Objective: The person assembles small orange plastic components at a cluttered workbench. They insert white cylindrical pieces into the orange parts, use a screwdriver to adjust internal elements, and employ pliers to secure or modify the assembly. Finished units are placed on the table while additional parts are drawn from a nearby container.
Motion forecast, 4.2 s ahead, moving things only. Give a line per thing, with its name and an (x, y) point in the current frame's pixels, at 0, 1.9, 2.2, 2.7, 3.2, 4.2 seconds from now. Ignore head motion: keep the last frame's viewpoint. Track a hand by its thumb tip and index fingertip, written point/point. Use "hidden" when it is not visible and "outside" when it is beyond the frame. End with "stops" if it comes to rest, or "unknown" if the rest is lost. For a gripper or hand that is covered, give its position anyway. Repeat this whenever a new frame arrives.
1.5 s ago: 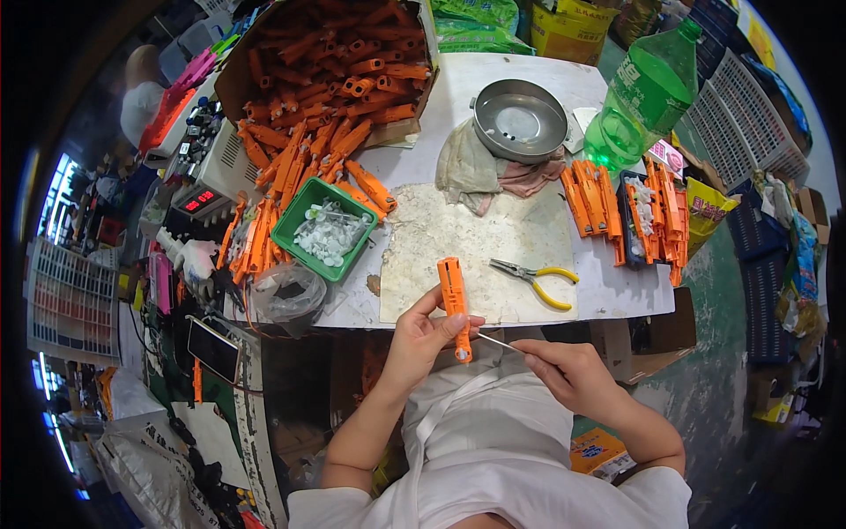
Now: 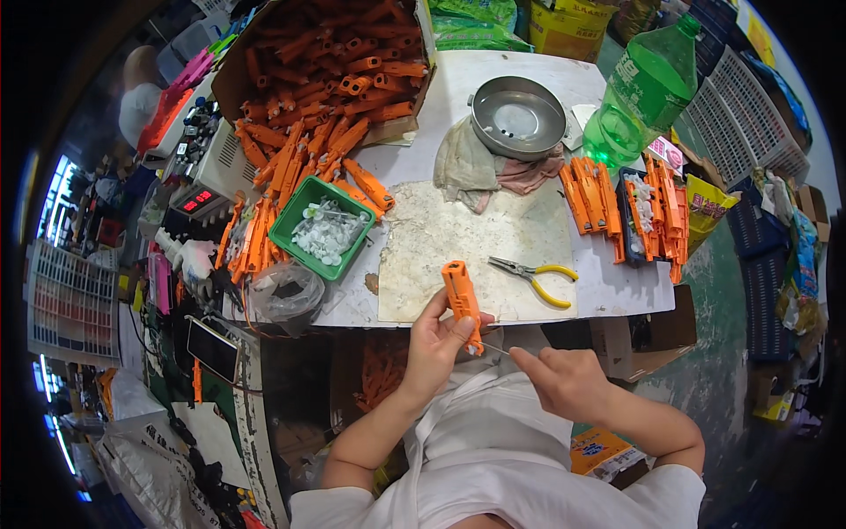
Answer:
orange plastic housing with motor: (464, 307) (428, 278) (443, 285) (448, 298) (454, 296) (438, 301)
orange plastic cover: (463, 304) (432, 275) (445, 283) (450, 295) (462, 237) (462, 238)
small screwdriver with clear and blue handle: (502, 350) (543, 235) stops
left hand: (473, 320)/(467, 288) (423, 284)/(423, 247) (442, 299)/(437, 257) (408, 316)/(382, 273) (424, 317)/(401, 272) (449, 340)/(453, 314)

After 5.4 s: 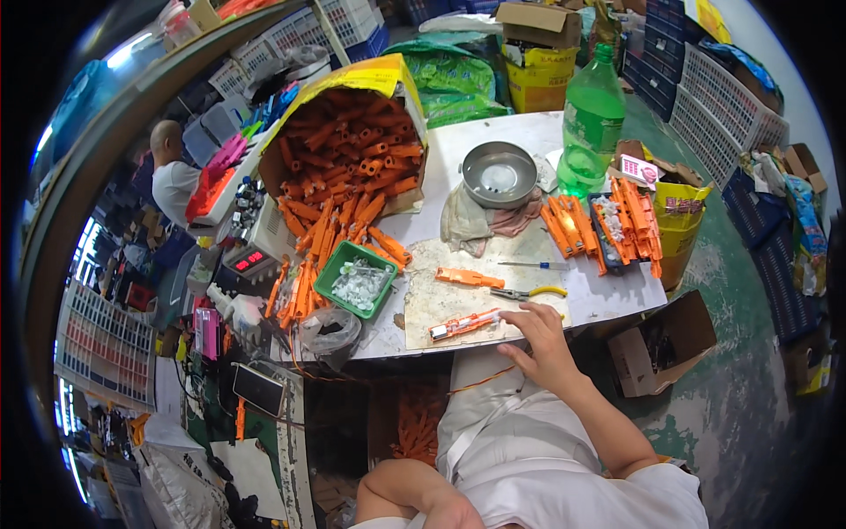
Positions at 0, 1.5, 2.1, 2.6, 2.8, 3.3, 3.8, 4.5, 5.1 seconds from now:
small white plastic piece: hidden hidden hidden hidden hidden hidden hidden (460, 331) (473, 350)
left hand: (464, 523)/outside (417, 351)/(411, 333) outside unknown
right hand: (502, 350)/(505, 315) (764, 442)/(792, 410) unknown

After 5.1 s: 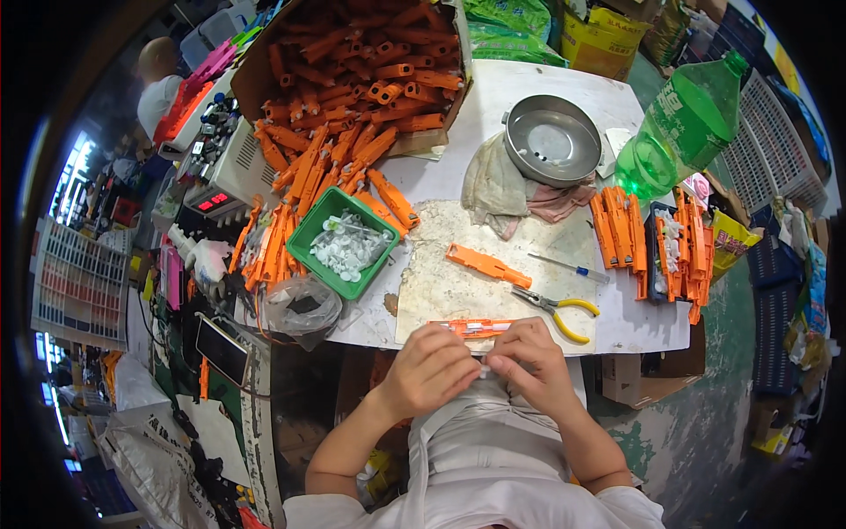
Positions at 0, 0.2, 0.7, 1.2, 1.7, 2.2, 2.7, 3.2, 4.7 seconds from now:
small white plastic piece: (481, 364) (510, 389) hidden hidden hidden hidden hidden hidden hidden
thin metal rod with white tip: (486, 362) (515, 383) (640, 370) (637, 372) (587, 351) (559, 309) (570, 300) stops
left hand: (475, 369)/(474, 363) (501, 389)/(503, 384) (653, 246)/(652, 237) (660, 210)/(662, 203) outside outside outside (336, 255)/(325, 247) (355, 273)/(355, 263)
right hand: (488, 370)/(495, 360) (515, 383)/(519, 378) (646, 368)/(642, 366) (642, 371)/(640, 372) (597, 343)/(593, 348) (563, 311)/(563, 310) (583, 297)/(579, 298) stops

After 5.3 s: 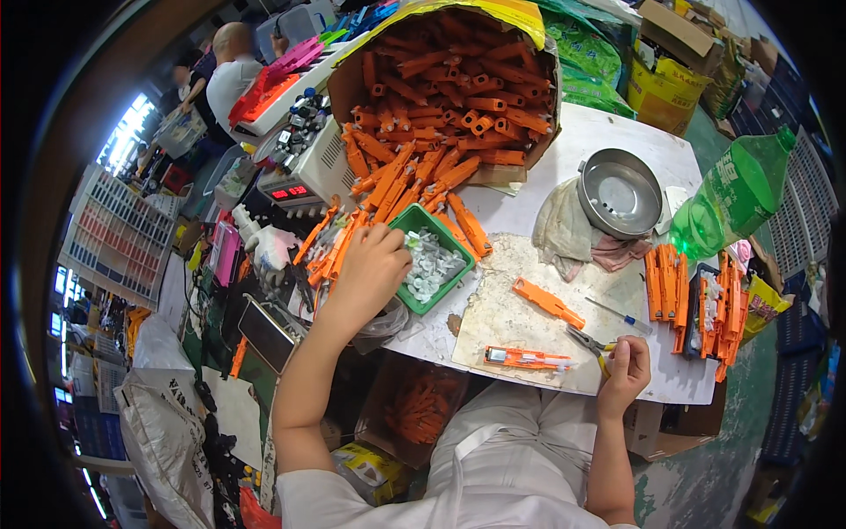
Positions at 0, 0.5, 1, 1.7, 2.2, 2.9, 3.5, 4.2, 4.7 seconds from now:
small white plastic piece: hidden (519, 400) (544, 415) (538, 446) (541, 415) (546, 411) (537, 404) (522, 360) hidden
thin metal rod with white tip: (609, 346) hidden hidden (546, 435) (548, 414) (551, 409) (540, 410) hidden hidden
left hand: (409, 271)/(407, 264) (507, 400)/(508, 392) (535, 414)/(537, 408) (529, 452)/(536, 450) (535, 421)/(540, 413) (537, 413)/(537, 404) (534, 423)/(527, 398) (510, 393)/(502, 367) (512, 396)/(507, 366)

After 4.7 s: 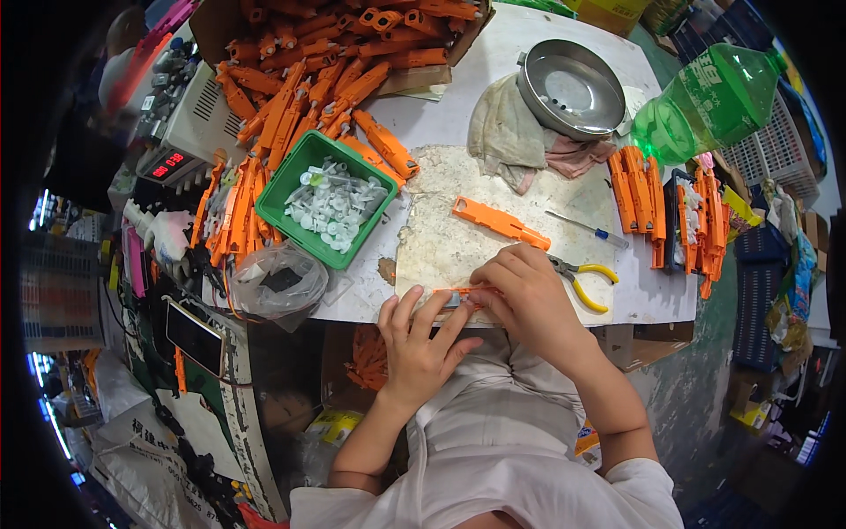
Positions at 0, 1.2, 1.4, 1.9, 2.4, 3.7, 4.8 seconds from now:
orange plastic housing with motor: (476, 296) (480, 306) (476, 304) (483, 301) (483, 302) (576, 380) (557, 369)
orange plastic cover: (501, 224) (478, 300) (473, 298) (483, 296) (483, 298) (579, 380) (560, 370)
left hand: (478, 342)/(465, 308) (433, 319)/(415, 280) (449, 316)/(445, 287) (452, 312)/(450, 291) (450, 313)/(449, 293) (567, 384)/(573, 361) (558, 376)/(563, 344)
right hand: (481, 297)/(483, 285) (502, 319)/(490, 293) (501, 316)/(487, 291) (528, 303)/(534, 284) (515, 289)/(514, 280) (622, 366)/(596, 355) (570, 319)/(555, 333)

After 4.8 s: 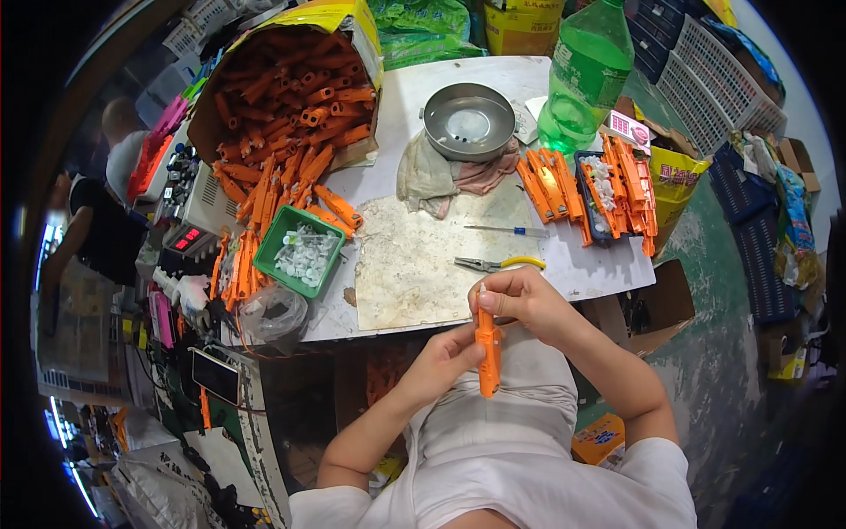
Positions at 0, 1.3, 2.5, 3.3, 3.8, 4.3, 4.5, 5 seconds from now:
orange plastic housing with motor: (488, 346) (434, 323) (404, 306) (436, 265) (435, 261) (497, 176) stops
orange plastic cover: (489, 346) (434, 322) (404, 305) (436, 264) (435, 260) (497, 174) stops
orange power lead with connector: hidden (507, 325) (476, 345) (482, 311) (479, 307) (530, 301) stops
left hand: (489, 352)/(501, 330) (427, 345)/(451, 310) (423, 332)/(418, 292) (455, 279)/(441, 260) (451, 275)/(438, 254) (431, 277)/(422, 258) (432, 276)/(431, 263) (435, 278)/(440, 271)
right hand: (475, 297)/(476, 315) (573, 293)/(566, 285) (443, 364)/(470, 333) (455, 310)/(476, 296) (454, 301)/(473, 291) (497, 210)/(519, 219) stops

